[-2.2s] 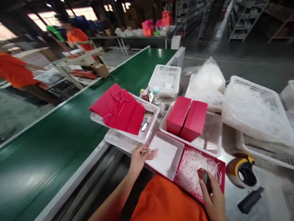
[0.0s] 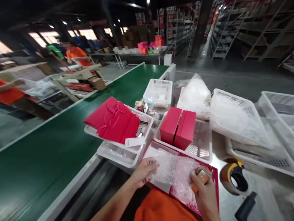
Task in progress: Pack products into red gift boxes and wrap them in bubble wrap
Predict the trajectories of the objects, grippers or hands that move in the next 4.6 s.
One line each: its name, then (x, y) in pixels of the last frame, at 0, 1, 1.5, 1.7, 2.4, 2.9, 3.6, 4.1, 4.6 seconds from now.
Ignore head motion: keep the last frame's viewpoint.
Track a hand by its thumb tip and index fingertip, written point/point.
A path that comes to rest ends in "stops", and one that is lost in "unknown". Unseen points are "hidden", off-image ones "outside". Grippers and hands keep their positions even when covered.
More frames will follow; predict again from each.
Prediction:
small metallic cosmetic box: (202, 178) (192, 179) (185, 181) (184, 178) hidden hidden (182, 179) (180, 183) (192, 192)
clear bubble wrap pouch: (174, 170) (174, 170) (179, 167) (176, 160) (173, 155) (168, 157) (178, 172) (185, 185) (199, 191)
left hand: (159, 159)/(154, 163) (170, 167)/(170, 171) (174, 169)/(175, 173) (173, 169)/(176, 173) (181, 172)/(180, 169) (176, 170)/(180, 170) (175, 172)/(177, 172) (179, 175)/(178, 173) (189, 186)/(185, 181)
right hand: (189, 170)/(195, 173) (184, 176)/(189, 175) (187, 187)/(182, 178) (185, 180)/(183, 173) unknown

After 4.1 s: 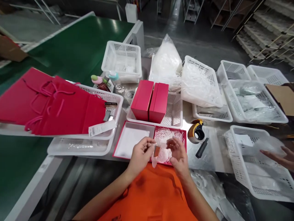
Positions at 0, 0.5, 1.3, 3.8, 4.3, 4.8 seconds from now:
small metallic cosmetic box: (157, 152) (168, 156) (174, 143) hidden hidden hidden
clear bubble wrap pouch: (162, 152) (173, 153) (171, 143) hidden hidden hidden
red gift box base: (170, 144) (170, 144) (170, 144) (152, 146) (155, 141) hidden
red Lancome gift box lid: (134, 140) (134, 140) (134, 140) (175, 155) (176, 155) (166, 154)
left hand: (155, 146)/(154, 144) (164, 153)/(161, 149) (145, 155)/(144, 154) (148, 144)/(147, 134) (153, 149)/(155, 145) (150, 147)/(150, 142)

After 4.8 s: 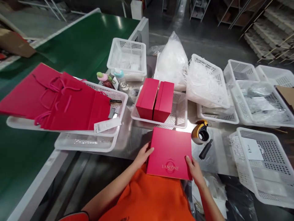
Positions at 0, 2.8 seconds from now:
red Lancome gift box lid: (170, 153) (164, 152)
left hand: (154, 146)/(154, 141) (151, 142)/(148, 139)
right hand: (186, 155)/(182, 154) (175, 147)/(180, 140)

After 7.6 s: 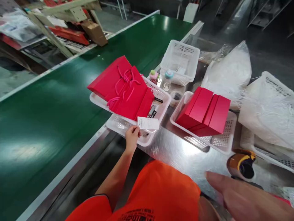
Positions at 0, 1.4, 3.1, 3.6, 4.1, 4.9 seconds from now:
red gift box base: (211, 117) (265, 178) hidden hidden hidden outside
red gift box lid: (221, 117) (286, 172) (195, 176) (201, 180) (202, 179) (226, 180)
left hand: (139, 128)/(138, 131) (181, 153)/(178, 148) (183, 160)/(173, 154) (192, 160)/(179, 153) (197, 164)/(183, 152) outside/(256, 210)

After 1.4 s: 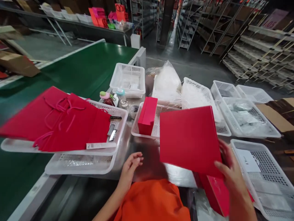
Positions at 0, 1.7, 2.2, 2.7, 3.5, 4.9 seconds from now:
red gift box base: (189, 146) hidden hidden hidden (197, 181) (166, 162)
red gift box lid: (195, 136) (160, 172) (160, 173) (160, 172) (156, 162) (111, 120)
left hand: (139, 158)/(139, 154) (148, 163)/(139, 162) (151, 159)/(141, 158) (152, 160)/(145, 156) (187, 186)/(184, 173) (67, 131)/(69, 124)
right hand: (209, 156)/(213, 141) (172, 164)/(177, 165) (173, 161)/(173, 161) unknown

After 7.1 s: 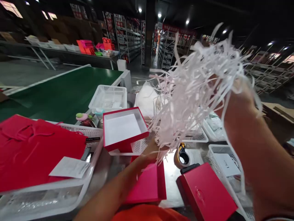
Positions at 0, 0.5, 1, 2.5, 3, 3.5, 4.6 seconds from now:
white paper slip: (70, 168) (70, 168) (70, 168) (63, 164) (50, 166) stops
red gift box base: (147, 181) (145, 176) stops
small silver cosmetic box: (89, 158) (89, 158) (89, 158) (89, 158) (104, 168) (125, 182) (139, 180)
left hand: (171, 141)/(167, 133) (137, 178)/(139, 178) (139, 180)/(143, 174) (56, 172)/(63, 168) (87, 149)/(87, 149) (114, 196)/(118, 186) (58, 184)/(55, 186)

